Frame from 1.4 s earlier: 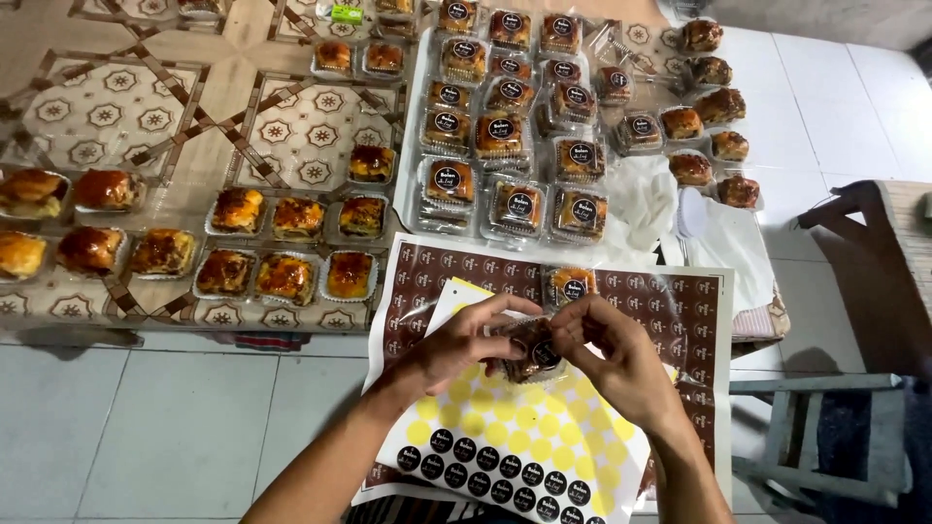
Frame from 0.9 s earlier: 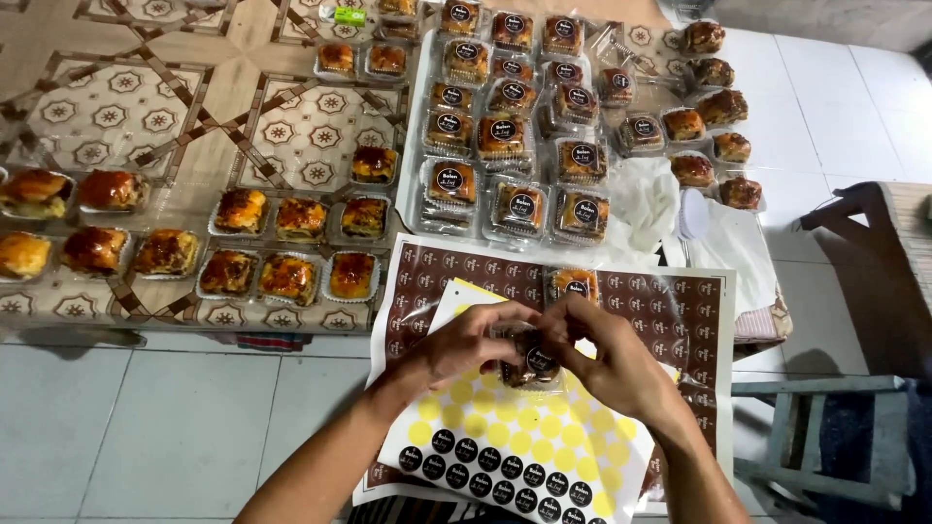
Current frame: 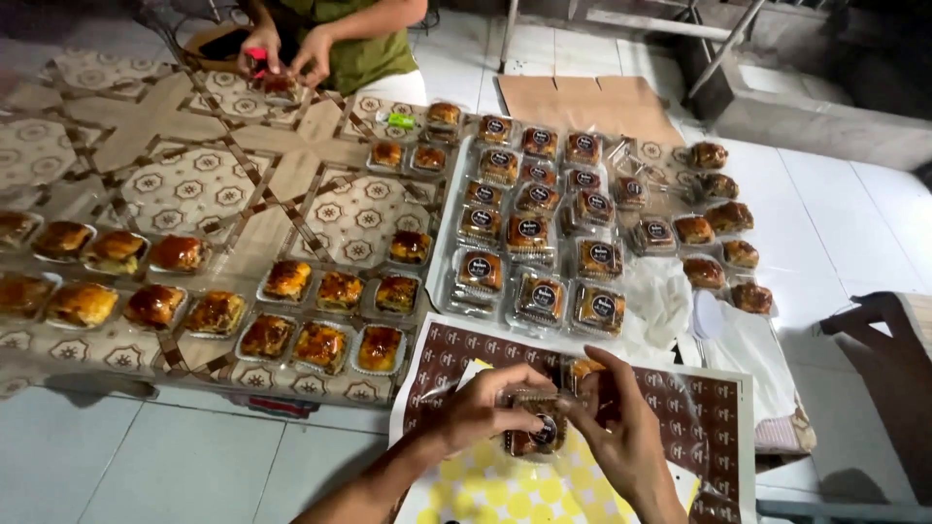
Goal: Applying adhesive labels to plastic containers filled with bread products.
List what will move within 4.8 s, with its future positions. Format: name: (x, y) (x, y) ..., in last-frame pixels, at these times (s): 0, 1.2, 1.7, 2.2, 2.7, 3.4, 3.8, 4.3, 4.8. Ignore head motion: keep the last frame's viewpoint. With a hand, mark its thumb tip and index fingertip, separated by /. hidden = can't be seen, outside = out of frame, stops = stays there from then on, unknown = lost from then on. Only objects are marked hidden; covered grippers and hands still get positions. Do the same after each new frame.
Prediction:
clear plastic pastry box: (534, 425) (584, 168) stops
clear plastic pastry box: (386, 154) (386, 154) (386, 154) (386, 154) (386, 154) (400, 416) outside outside outside
round black label: (543, 429) (587, 164) stops
left hand: (539, 424)/(552, 397) (584, 168)/(581, 157) (515, 126)/(516, 116) (361, 165)/(358, 169) (360, 161)/(353, 157) (380, 378)/(385, 387) (403, 508)/(402, 503) outside outside

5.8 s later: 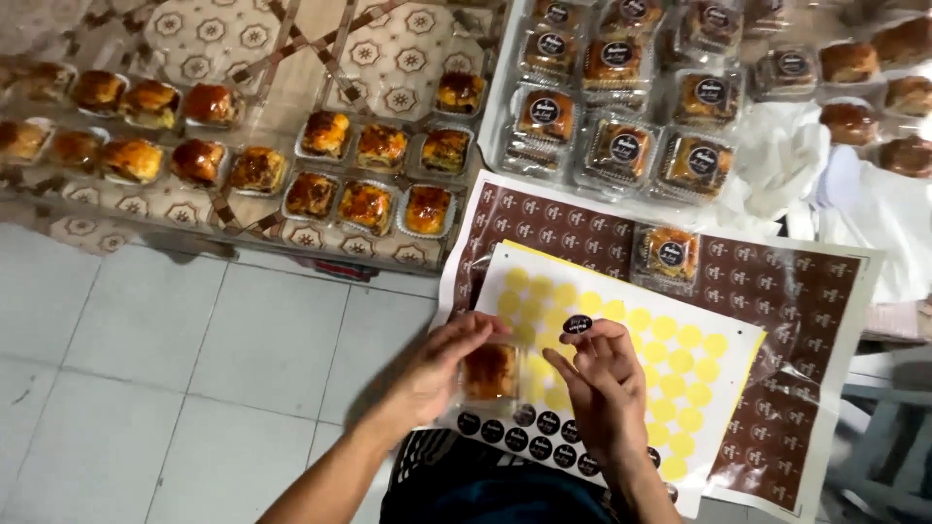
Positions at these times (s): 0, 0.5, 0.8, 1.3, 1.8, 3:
clear plastic pastry box: (489, 373) (588, 360) (582, 346) (565, 339) (577, 327) (574, 336)
round black label: (577, 325) (654, 306) (662, 308) (606, 323) (589, 330) (585, 336)
left hand: (488, 336)/(498, 340) (583, 358)/(586, 322) (583, 371)/(569, 301) (562, 321)/(572, 300) (570, 288)/(589, 288) (579, 294)/(593, 303)
right hand: (579, 360)/(592, 334) (644, 337)/(665, 320) (658, 332)/(675, 319) (620, 327)/(620, 321) (604, 330)/(595, 305) (577, 323)/(578, 315)

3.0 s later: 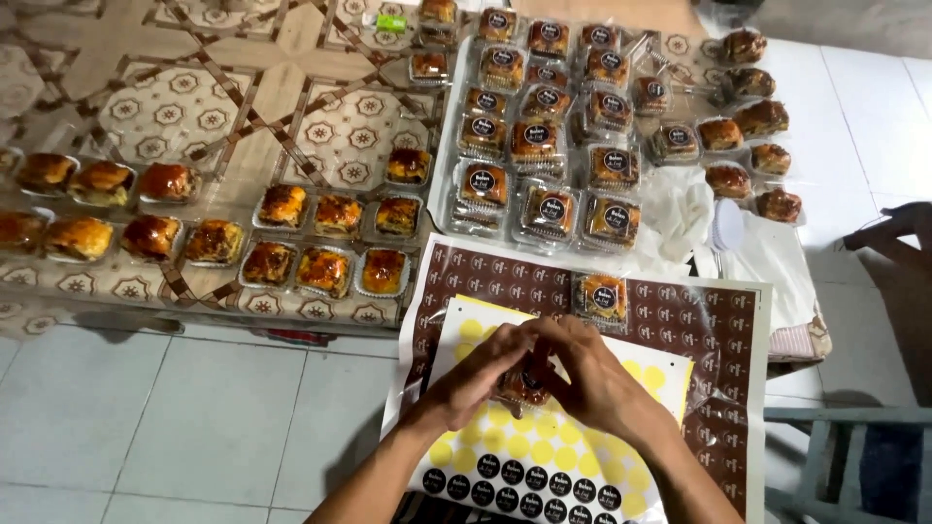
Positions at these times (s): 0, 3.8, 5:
clear plastic pastry box: (524, 378) (557, 55) hidden
clear plastic pastry box: (428, 65) (393, 52) (430, 462)
round black label: (533, 377) (560, 49) hidden
left hand: (523, 338)/(538, 346) (392, 55)/(386, 35) (421, 466)/(438, 432)
right hand: (525, 365)/(526, 358) (545, 350)/(537, 334) (503, 474)/(490, 447)

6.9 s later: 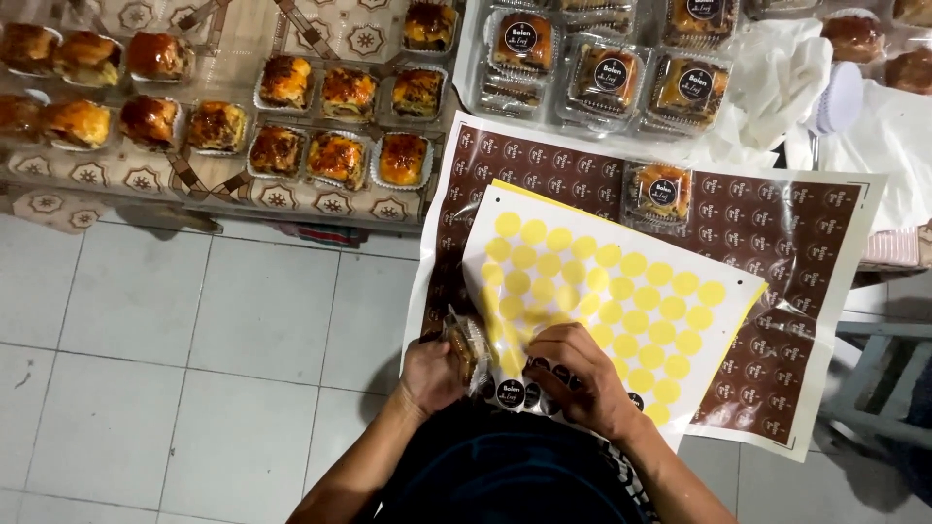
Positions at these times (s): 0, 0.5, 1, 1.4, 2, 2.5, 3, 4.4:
clear plastic pastry box: (466, 352) (466, 346) (472, 342) (432, 371) (482, 368) (485, 372) (489, 372) (539, 282)
white and yellow sticker sheet: (604, 310) (605, 307) (610, 306) (601, 301) (601, 301) (603, 302) (608, 303) (575, 332)
round black label: (513, 351) (513, 351) (513, 351) (513, 351) (512, 339) (514, 342) hidden (596, 309)
left hand: (450, 348)/(475, 334) (453, 343)/(475, 327) (459, 330)/(484, 318) (406, 379)/(427, 342) (467, 365)/(477, 335) (472, 367)/(483, 337) (476, 369)/(486, 344) (537, 281)/(541, 239)
right hand: (524, 374)/(525, 353) (528, 371)/(524, 351) (528, 359)/(525, 352) (519, 352)/(522, 318) (512, 337)/(517, 321) (510, 343)/(516, 325) (511, 346)/(513, 325) (606, 297)/(611, 299)

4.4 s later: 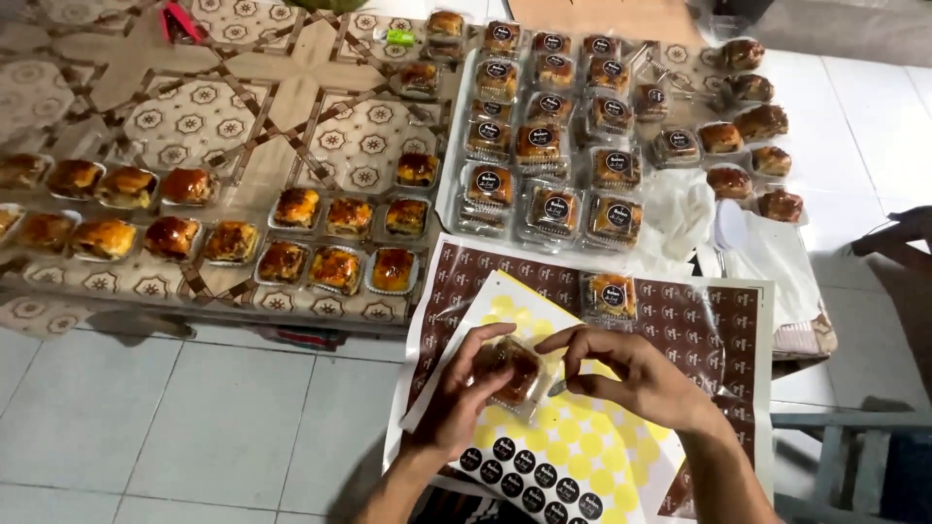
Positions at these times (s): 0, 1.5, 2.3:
clear plastic pastry box: (513, 373) (527, 367) (531, 373)
round black label: (558, 387) (550, 373) (539, 369)
left hand: (511, 371)/(512, 336) (510, 336)/(531, 327) (514, 337)/(538, 328)
right hand: (569, 382)/(572, 383) (553, 367)/(554, 368) (535, 359)/(548, 363)

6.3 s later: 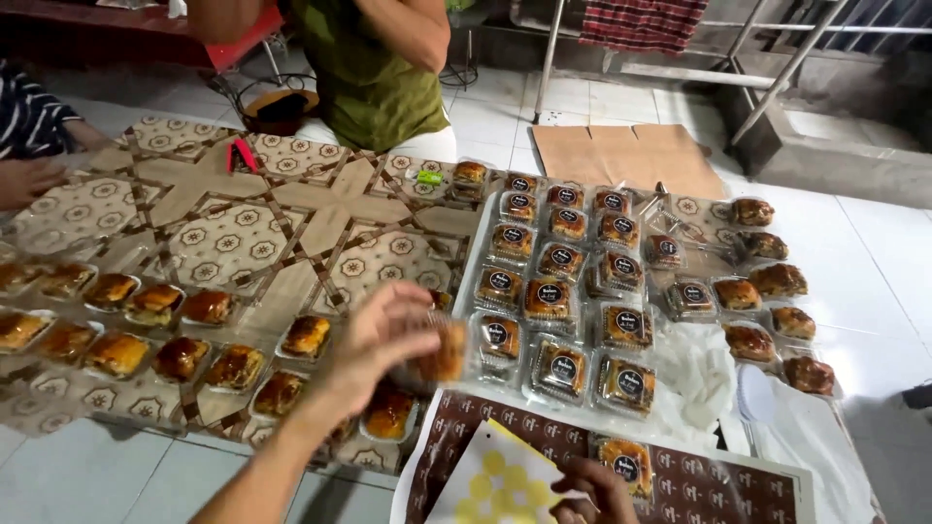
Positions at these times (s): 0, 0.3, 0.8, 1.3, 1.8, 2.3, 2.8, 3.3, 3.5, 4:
clear plastic pastry box: (433, 351) outside outside outside outside outside outside outside stops
left hand: (438, 340)/(430, 306) outside/(488, 513) outside outside outside outside outside outside outside outside

